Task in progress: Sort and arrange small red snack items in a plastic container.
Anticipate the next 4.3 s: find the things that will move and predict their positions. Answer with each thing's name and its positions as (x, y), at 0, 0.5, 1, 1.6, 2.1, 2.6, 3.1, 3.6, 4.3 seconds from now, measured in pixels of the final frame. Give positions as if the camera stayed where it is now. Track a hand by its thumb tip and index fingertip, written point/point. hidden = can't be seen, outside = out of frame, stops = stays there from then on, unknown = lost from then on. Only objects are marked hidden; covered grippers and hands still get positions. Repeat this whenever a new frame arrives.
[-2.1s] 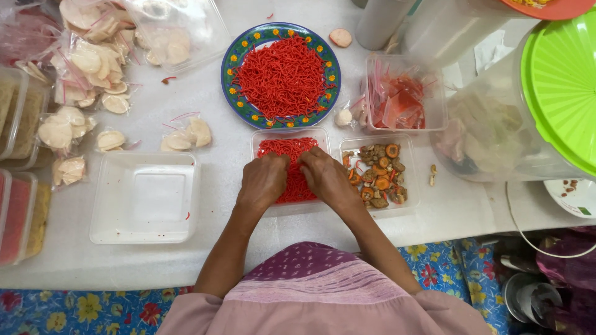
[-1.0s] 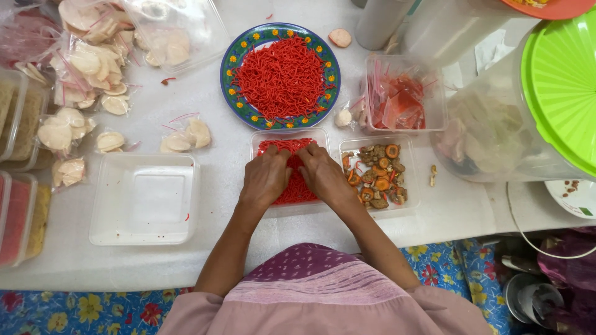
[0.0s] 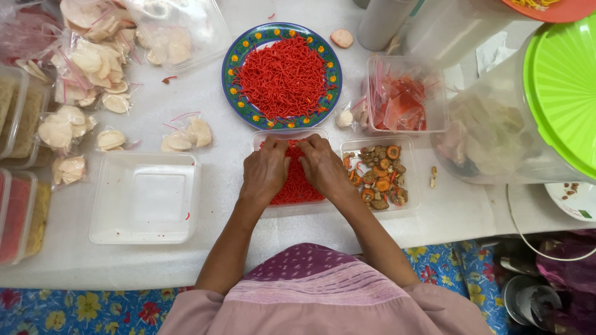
left hand: (285, 159)/(285, 152) (282, 163)/(283, 160) (285, 162)/(289, 155) (286, 168)/(287, 160) (288, 166)/(288, 159) (283, 166)/(285, 163) (283, 172)/(287, 170) (284, 174)/(287, 165) (284, 169)/(287, 162)
right hand: (302, 159)/(298, 147) (303, 162)/(298, 153) (302, 162)/(298, 154) (302, 167)/(296, 156) (300, 164)/(296, 153) (302, 161)/(296, 153) (303, 170)/(298, 160) (302, 172)/(296, 158) (304, 166)/(297, 154)

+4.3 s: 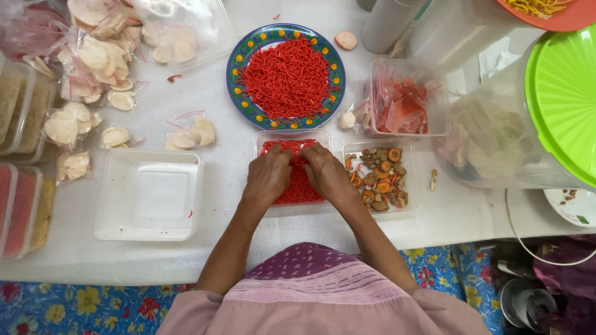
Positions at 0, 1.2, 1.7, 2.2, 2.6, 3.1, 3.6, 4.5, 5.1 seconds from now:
left hand: (286, 169)/(289, 163) (286, 164)/(288, 158) (287, 164)/(286, 154) (287, 157)/(288, 148) (283, 158)/(285, 154) (282, 158)/(283, 152) (280, 156)/(282, 152) (279, 161)/(283, 158) (283, 158)/(284, 154)
right hand: (306, 167)/(300, 155) (304, 166)/(300, 154) (302, 162)/(294, 149) (305, 155)/(298, 145) (302, 159)/(298, 152) (300, 160)/(294, 149) (300, 162)/(295, 148) stops

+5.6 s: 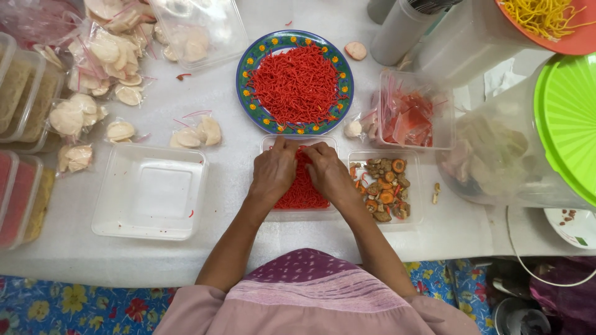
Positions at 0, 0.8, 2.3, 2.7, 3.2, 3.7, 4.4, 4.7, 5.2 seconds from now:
left hand: (290, 159)/(292, 153) (288, 161)/(291, 156) (281, 164)/(286, 164) (283, 166)/(285, 164) (283, 162)/(286, 163) (280, 166)/(285, 167) (287, 161)/(291, 158) (285, 162)/(290, 156) (288, 157)/(293, 151)
right hand: (308, 165)/(302, 151) (307, 166)/(301, 153) (309, 171)/(303, 159) (308, 175)/(305, 161) (311, 168)/(304, 157) (312, 168)/(308, 159) (310, 167)/(304, 153) (304, 165)/(300, 154) (317, 157)/(308, 148)

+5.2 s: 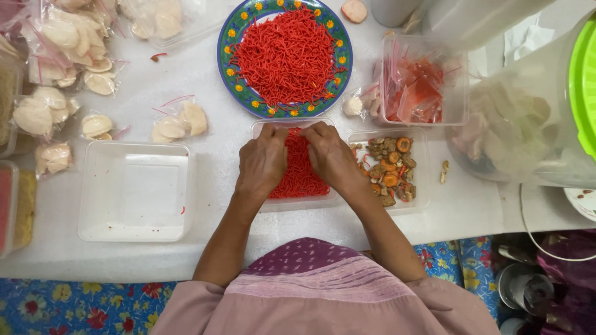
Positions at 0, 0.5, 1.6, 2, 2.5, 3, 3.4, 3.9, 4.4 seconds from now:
right hand: (311, 145)/(301, 135) (308, 142)/(296, 126) (306, 153)/(304, 146) (305, 160)/(300, 144) (310, 149)/(304, 140) (309, 157)/(304, 149) (306, 161)/(300, 146) (309, 152)/(302, 139) (309, 155)/(304, 148)

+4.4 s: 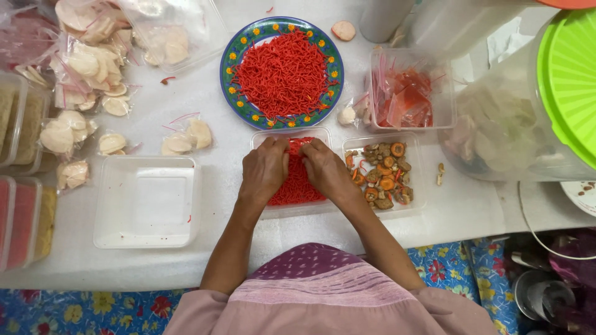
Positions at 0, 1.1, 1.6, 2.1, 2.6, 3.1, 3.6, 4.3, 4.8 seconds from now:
left hand: (284, 154)/(286, 151) (278, 166)/(281, 160) (277, 174)/(278, 163) (272, 166)/(275, 155) (278, 173)/(283, 167) (290, 176)/(295, 173) (273, 179)/(275, 172) (271, 165)/(273, 161) (267, 168)/(271, 164)
right hand: (305, 160)/(300, 154) (306, 168)/(301, 156) (302, 169)/(295, 154) (312, 162)/(303, 149) (309, 168)/(302, 159) (323, 165)/(313, 156) (314, 166)/(305, 156) (307, 159)/(302, 149) (307, 161)/(304, 152)

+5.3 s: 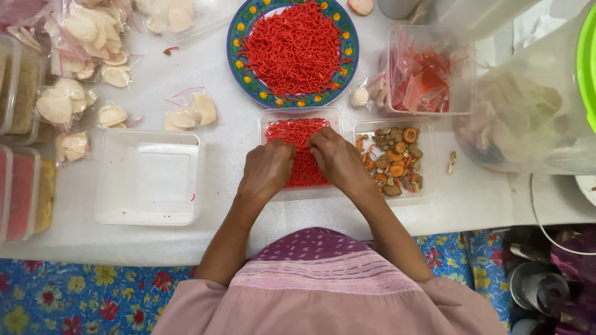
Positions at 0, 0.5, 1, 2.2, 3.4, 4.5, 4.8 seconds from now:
left hand: (285, 163)/(288, 163) (278, 158)/(283, 151) (289, 164)/(296, 161) (274, 147)/(281, 135) (275, 143)/(282, 136) (278, 142)/(292, 128) (274, 148)/(284, 136)
right hand: (314, 150)/(311, 147) (311, 164)/(307, 158) (313, 160)/(308, 151) (316, 149)/(307, 138) (320, 142)/(304, 128) (312, 139)/(296, 129) (321, 138)/(307, 128)

